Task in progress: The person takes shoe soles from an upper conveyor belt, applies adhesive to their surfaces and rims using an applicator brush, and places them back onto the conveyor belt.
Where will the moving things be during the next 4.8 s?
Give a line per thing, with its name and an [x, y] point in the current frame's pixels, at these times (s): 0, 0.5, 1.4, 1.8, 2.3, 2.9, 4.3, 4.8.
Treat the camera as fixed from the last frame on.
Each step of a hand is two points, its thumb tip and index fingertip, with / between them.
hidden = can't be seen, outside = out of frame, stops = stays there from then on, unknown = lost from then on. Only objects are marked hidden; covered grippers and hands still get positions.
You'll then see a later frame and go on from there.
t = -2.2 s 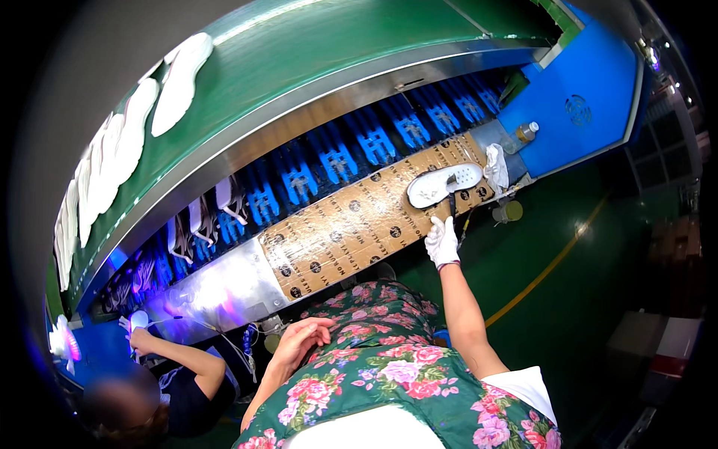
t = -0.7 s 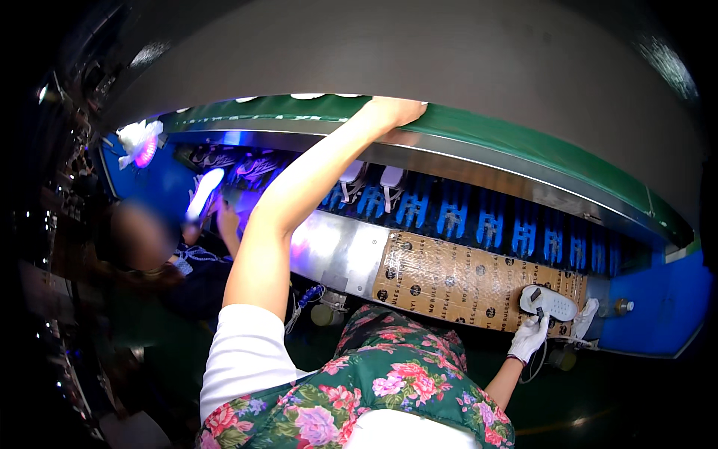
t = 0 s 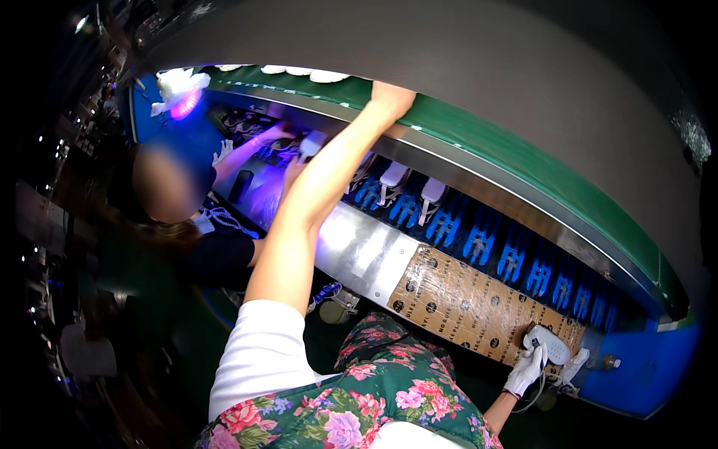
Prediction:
applicator brush with black handle and tube: [535, 343] [551, 334] [545, 333] [545, 340] [539, 335] [536, 331] stops
white shoe sole with pink trim: hidden [411, 107] [441, 340] [494, 341] [496, 339] [499, 341] [497, 340] [491, 341]
left hand: [412, 78]/[415, 69] [390, 141]/[391, 132] [447, 309]/[463, 320] [481, 309]/[514, 343] [473, 309]/[518, 337] [474, 310]/[522, 339] [458, 304]/[520, 333] [466, 311]/[507, 325]
right hand: [540, 350]/[545, 344] [556, 338]/[560, 332] [553, 341]/[555, 327] [547, 350]/[555, 335] [538, 343]/[548, 329] [534, 341]/[544, 327] [534, 342]/[547, 329] [527, 337]/[542, 327]

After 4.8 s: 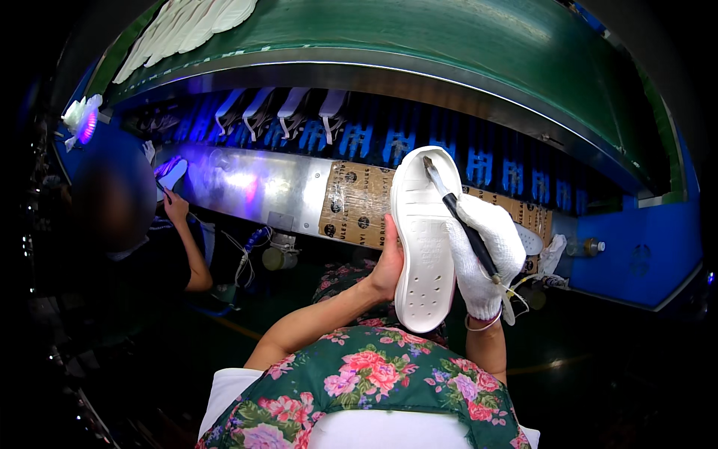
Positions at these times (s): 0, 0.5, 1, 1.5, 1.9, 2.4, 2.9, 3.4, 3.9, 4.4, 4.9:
applicator brush with black handle and tube: [454, 207] [424, 230] [438, 216] [401, 236] [404, 249] [403, 240] [406, 246] [391, 260] [397, 262] [397, 258] [386, 262]
white shoe sole with pink trim: [426, 240] [416, 244] [405, 237] [395, 219] [388, 209] [380, 185] [369, 169] [371, 163] [396, 163] [431, 191] [430, 222]
left hand: [379, 212]/[441, 218] [376, 218]/[432, 218] [363, 211]/[422, 210] [349, 197]/[411, 193] [339, 186]/[403, 185] [321, 172]/[415, 181] [312, 158]/[408, 168] [311, 148]/[407, 153] [336, 134]/[427, 158] [416, 149]/[447, 175] [465, 198]/[446, 209]
right hand: [452, 223]/[463, 205] [429, 249]/[433, 235] [432, 244]/[439, 226] [413, 258]/[411, 242] [410, 265]/[415, 250] [409, 266]/[411, 252] [403, 275]/[408, 261] [398, 281]/[401, 268] [403, 284]/[406, 269] [403, 281]/[402, 270] [397, 290]/[393, 278]

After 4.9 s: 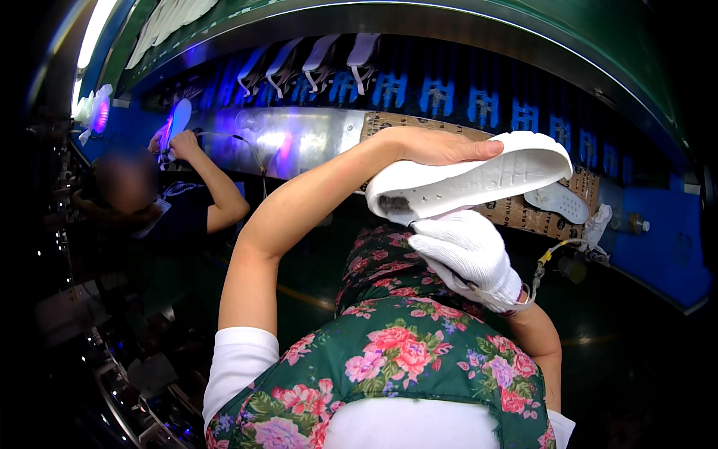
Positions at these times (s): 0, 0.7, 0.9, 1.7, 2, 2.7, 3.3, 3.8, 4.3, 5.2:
applicator brush with black handle and tube: [417, 222] [422, 224] [431, 217] [500, 168] [481, 178] [476, 201] [482, 163] [484, 181] [476, 165] [456, 190]
white shoe sole with pink trim: [469, 177] [452, 187] [450, 184] [448, 160] [454, 173] [444, 158] [462, 174] [455, 162] [443, 150] [427, 116]
left hand: [509, 151]/[487, 164] [502, 183]/[476, 175] [500, 180]/[476, 172] [429, 106]/[481, 135] [450, 169]/[463, 172] [386, 166]/[463, 152] [409, 191]/[466, 177] [417, 170]/[470, 166] [401, 156]/[469, 153] [375, 132]/[461, 127]
right hand: [429, 255]/[423, 242] [435, 243]/[434, 227] [440, 237]/[438, 222] [506, 184]/[513, 162] [486, 196]/[491, 177] [477, 225]/[488, 205] [477, 206]/[491, 180] [483, 205]/[501, 182] [471, 201]/[486, 179] [453, 222]/[461, 205]

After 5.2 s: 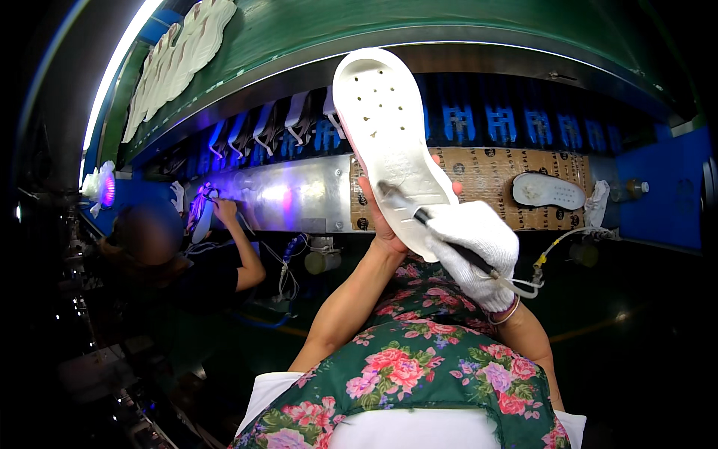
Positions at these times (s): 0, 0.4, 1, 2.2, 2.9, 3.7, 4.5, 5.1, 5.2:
applicator brush with black handle and tube: [424, 217] [422, 218] [419, 222] [424, 239] [404, 247] [465, 192] [409, 253] [449, 244] [453, 240]
white shoe sole with pink trim: [393, 153] [382, 141] [420, 123] [479, 183] [450, 139] [424, 182] [410, 176] [342, 143] [306, 115]
left hand: [349, 179]/[427, 154] [338, 170]/[417, 141] [333, 157]/[423, 121] [387, 142]/[459, 162] [355, 141]/[444, 132] [373, 175]/[434, 170] [355, 174]/[412, 163] [265, 172]/[353, 130] [224, 157]/[318, 95]
right hand: [429, 246]/[430, 230] [430, 247]/[430, 234] [430, 248]/[427, 230] [432, 269]/[428, 256] [419, 266]/[418, 246] [471, 206]/[473, 187] [419, 268]/[415, 255] [460, 252]/[455, 235] [465, 245]/[462, 227]

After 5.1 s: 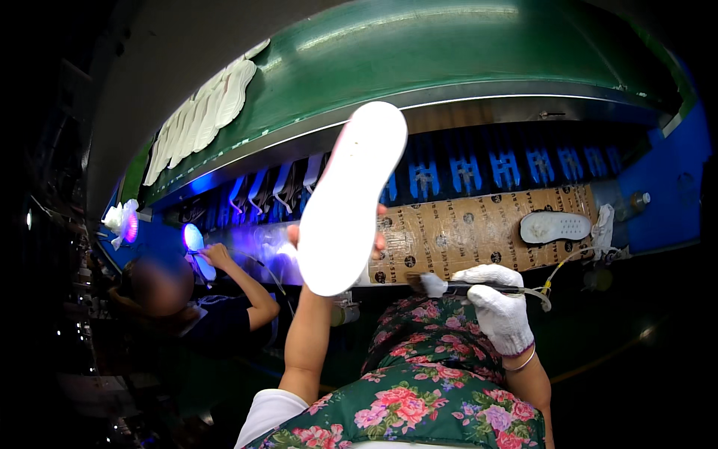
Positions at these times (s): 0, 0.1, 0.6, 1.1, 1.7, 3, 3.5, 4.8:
applicator brush with black handle and tube: [455, 287] [460, 284] [451, 270] [443, 269] [445, 247] [443, 226] [416, 271] [406, 303]
white shoe sole with pink trim: [350, 198] [317, 173] [303, 88] stops
white shoe sole with pink trim: [234, 93] [234, 93] [234, 93] [221, 138] [213, 178] [440, 262] [416, 258] [373, 229]
left hand: [281, 224]/[361, 186] [244, 208]/[328, 154] [287, 120]/[301, 112] [289, 87]/[255, 83] [198, 218]/[189, 216] [403, 257]/[454, 236] [378, 253]/[433, 233] [328, 229]/[401, 214]
right hand: [466, 294]/[461, 278] [472, 287]/[468, 271] [458, 272]/[458, 259] [451, 271]/[451, 258] [454, 252]/[452, 238] [454, 252]/[447, 235] [433, 288]/[427, 277] [420, 314]/[412, 303]

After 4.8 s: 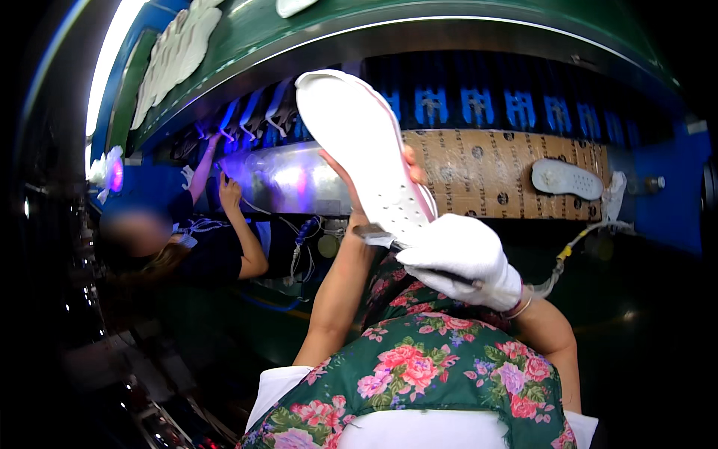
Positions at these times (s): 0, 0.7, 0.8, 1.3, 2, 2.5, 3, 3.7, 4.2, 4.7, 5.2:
applicator brush with black handle and tube: [402, 245] [415, 230] [415, 224] [408, 246] [414, 249] [424, 223] [502, 154] [456, 159] [442, 166] [457, 174] [446, 177]
white shoe sole with pink trim: [368, 157] [379, 141] [391, 134] [442, 152] [445, 190] [441, 174] outside [428, 164] [449, 170] [442, 161] [441, 150]
left hand: [318, 154]/[403, 141] [323, 130]/[410, 121] [333, 122]/[424, 119] [404, 108]/[463, 134] [482, 154]/[458, 171] [472, 136]/[454, 151] outside [364, 171]/[441, 142] [413, 187]/[470, 168] [403, 177]/[462, 151] [391, 166]/[456, 139]
right hand: [417, 258]/[409, 246] [425, 256]/[419, 240] [426, 249]/[418, 238] [423, 267]/[413, 254] [430, 262]/[423, 246] [435, 252]/[425, 238] [520, 162]/[514, 135] [466, 188]/[472, 157] [450, 203]/[454, 178] [461, 205]/[469, 175] [460, 204]/[463, 188]

